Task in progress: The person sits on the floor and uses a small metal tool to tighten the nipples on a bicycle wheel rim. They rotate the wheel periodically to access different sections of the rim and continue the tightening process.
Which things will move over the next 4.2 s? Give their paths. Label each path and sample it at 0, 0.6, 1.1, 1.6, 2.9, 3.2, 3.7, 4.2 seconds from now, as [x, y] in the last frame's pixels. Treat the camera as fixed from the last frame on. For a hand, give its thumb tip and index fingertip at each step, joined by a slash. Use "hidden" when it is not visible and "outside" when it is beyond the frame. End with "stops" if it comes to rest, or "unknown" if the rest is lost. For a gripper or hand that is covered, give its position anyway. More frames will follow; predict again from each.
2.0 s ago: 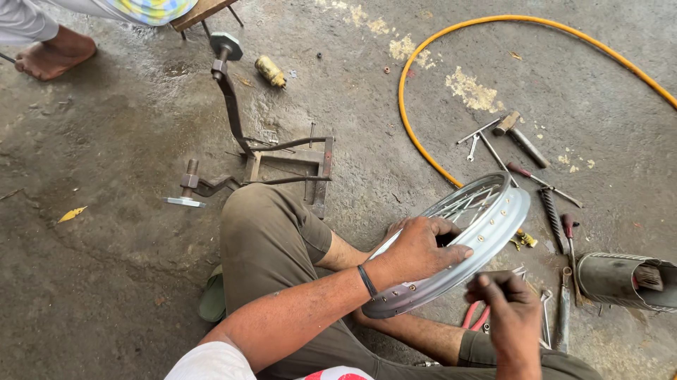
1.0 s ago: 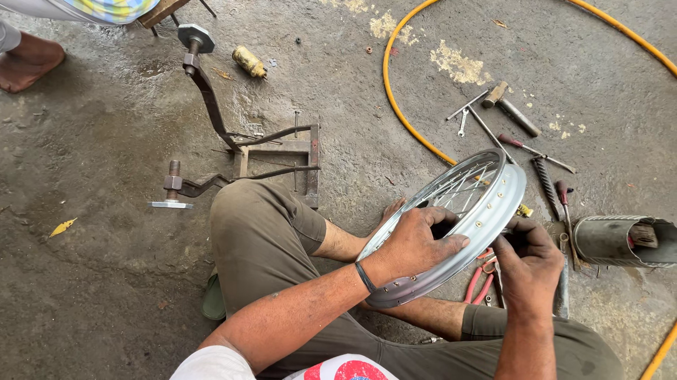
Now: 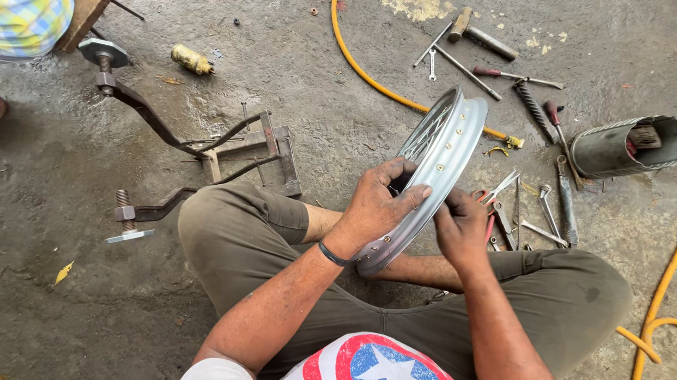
small metal spoke tool: [460, 205] [452, 212] [442, 210] hidden [450, 225] [458, 217] [472, 205] hidden
left hand: [427, 191]/[422, 180] [419, 211]/[412, 194] [412, 206]/[411, 195] [418, 206]/[415, 203] [423, 211]/[423, 198] [426, 213]/[424, 198] [427, 214]/[428, 196] [428, 207]/[429, 197]
right hand: [434, 197]/[428, 199] [439, 213]/[447, 210] [443, 215]/[445, 208] [413, 227]/[412, 213] [447, 223]/[448, 215] [434, 227]/[432, 219] [459, 211]/[459, 198] [427, 222]/[424, 218]

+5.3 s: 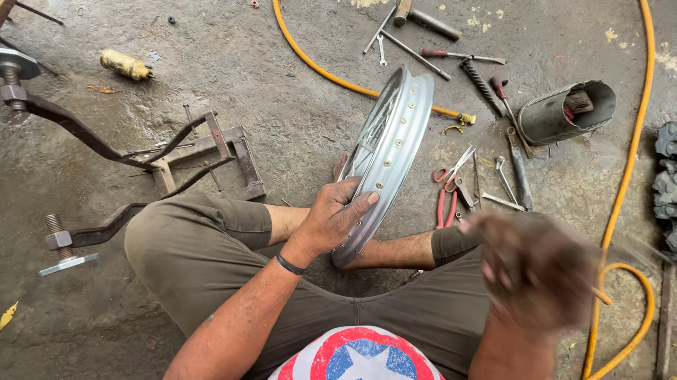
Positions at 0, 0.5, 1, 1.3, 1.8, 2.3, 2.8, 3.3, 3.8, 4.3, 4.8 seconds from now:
silver spoked wheel: [385, 164] [379, 170] [384, 167] [375, 167] [379, 169] [370, 167] [377, 171] [378, 160] [375, 163] stops
left hand: [375, 194]/[375, 202] [375, 185]/[374, 193] [381, 181]/[376, 185] [370, 182]/[359, 183] [376, 188]/[363, 190] [369, 174]/[369, 174] [377, 181]/[376, 177] [379, 178]/[370, 170] [370, 174]/[366, 180] [370, 174]/[366, 184] [377, 182]/[367, 187]

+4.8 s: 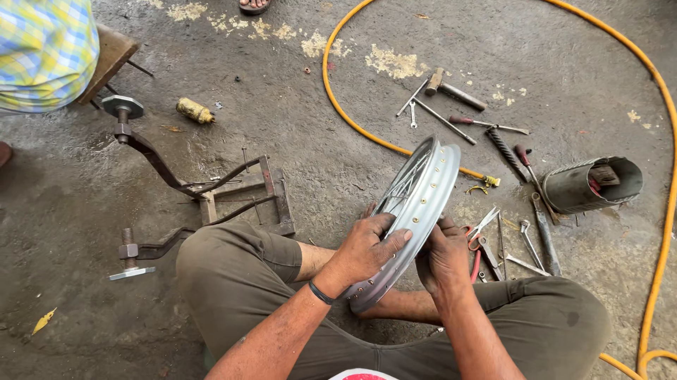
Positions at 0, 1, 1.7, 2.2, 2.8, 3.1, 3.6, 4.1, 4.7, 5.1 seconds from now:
silver spoked wheel: [410, 220] [402, 218] [412, 223] [398, 215] [405, 222] [395, 215] [394, 212] [399, 218] [410, 223] [411, 223]
small metal spoke tool: hidden [399, 262] [440, 216] hidden hidden hidden hidden [417, 237] hidden hidden
left hand: [408, 234]/[397, 238] [399, 223]/[396, 223] [409, 237]/[408, 232] [398, 222]/[393, 222] [406, 230]/[400, 227] [397, 218]/[393, 218] [396, 217]/[394, 223] [400, 228]/[399, 227] [407, 236]/[395, 241] [410, 237]/[399, 239]
right hand: [424, 219]/[423, 218] [400, 256]/[400, 269] [428, 217]/[425, 214] [394, 258]/[382, 247] [434, 203]/[415, 213] [402, 243]/[390, 259] [402, 249]/[384, 261] [424, 215]/[406, 233] [428, 213]/[421, 210] [434, 218]/[417, 226]

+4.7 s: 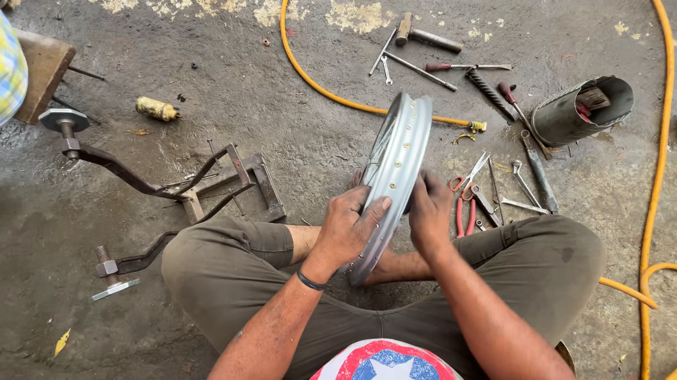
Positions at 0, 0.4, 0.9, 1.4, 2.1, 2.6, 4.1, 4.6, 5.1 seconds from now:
silver spoked wheel: [389, 185] [389, 184] [379, 177] [370, 176] [388, 183] [382, 180] [361, 178] [370, 177] [371, 172]
small metal spoke tool: hidden hidden hidden [386, 209] [399, 191] [410, 178] [378, 222] [401, 208] [397, 207]
left hand: [387, 199]/[378, 206] [389, 199]/[381, 203] [376, 189]/[373, 192] [367, 180]/[366, 184] [385, 196]/[382, 198] [377, 194]/[382, 195] [357, 206]/[361, 183] [361, 210]/[359, 199] [361, 195]/[362, 198]
right hand: [406, 171]/[401, 169] [415, 175]/[400, 186] [402, 192]/[392, 214] [386, 207]/[383, 222] [403, 156]/[391, 164] [395, 180]/[394, 154] [388, 217]/[398, 234] [402, 213]/[398, 208] [381, 204]/[382, 201]

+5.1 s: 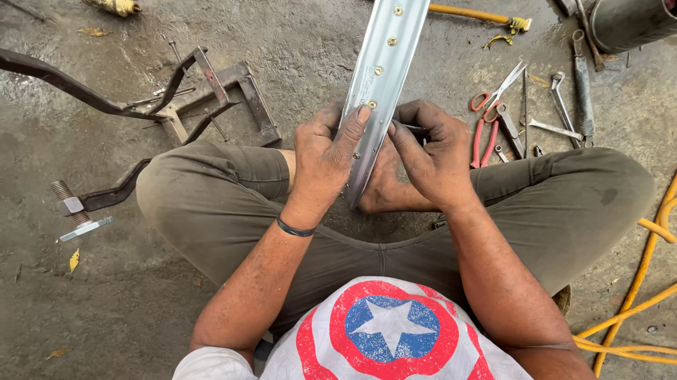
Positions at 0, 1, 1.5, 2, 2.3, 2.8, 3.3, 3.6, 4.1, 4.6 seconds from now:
silver spoked wheel: [381, 80] [398, 95] [399, 87] [407, 88] [415, 88] [386, 69] [391, 69] [391, 71] [391, 78] [394, 83]
small metal spoke tool: [410, 128] [420, 147] [417, 143] [416, 146] [410, 133] [399, 111] [407, 110] [405, 119] [415, 111] [420, 118]
left hand: [366, 113]/[367, 116] [382, 139]/[369, 120] [380, 139]/[376, 133] [381, 145]/[379, 142] [392, 141]/[378, 149] [372, 68]/[367, 55] [382, 80]/[380, 51] [382, 84]/[382, 56] [389, 100]/[388, 102] [391, 110]/[390, 99]
right hand: [392, 124]/[393, 121] [405, 145]/[408, 138] [410, 149]/[416, 138] [414, 156]/[415, 146] [406, 164]/[408, 149] [382, 110]/[380, 92] [380, 100]/[391, 82] [377, 107]/[386, 99] [412, 122]/[413, 117] [422, 126]/[428, 123]

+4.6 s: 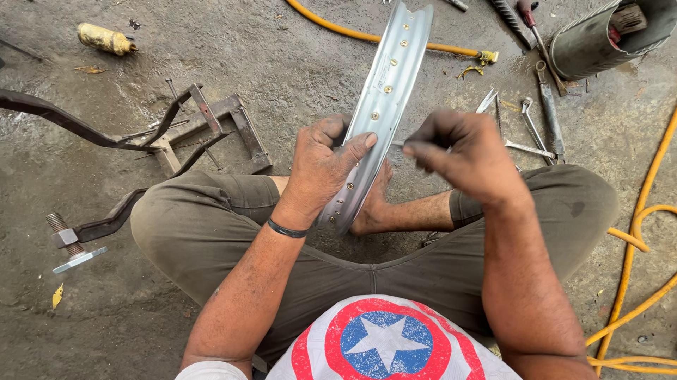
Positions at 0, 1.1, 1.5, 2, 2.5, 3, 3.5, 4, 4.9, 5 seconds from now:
silver spoked wheel: [377, 114] [382, 117] [386, 113] [394, 116] [394, 117] [394, 119] [370, 111] [382, 113] [381, 123] [376, 122]
small metal spoke tool: [402, 145] [414, 142] [406, 157] [395, 177] [426, 133] [414, 149] [414, 146] [402, 145] [411, 148] [411, 126]
left hand: [375, 138]/[374, 128] [379, 150]/[376, 144] [379, 147]/[381, 140] [379, 153]/[383, 147] [385, 157]/[383, 143] [384, 147]/[375, 137] [367, 113]/[364, 109] [372, 128]/[362, 101] [381, 128]/[367, 125] [378, 129]/[372, 130]
right hand: [404, 151]/[410, 149] [417, 152]/[425, 145] [400, 169]/[414, 171] [392, 181]/[401, 186] [415, 145]/[432, 134] [407, 155]/[412, 148] [379, 142]/[382, 128] [370, 138]/[372, 128] [393, 143]/[389, 134] [394, 128]/[394, 123]

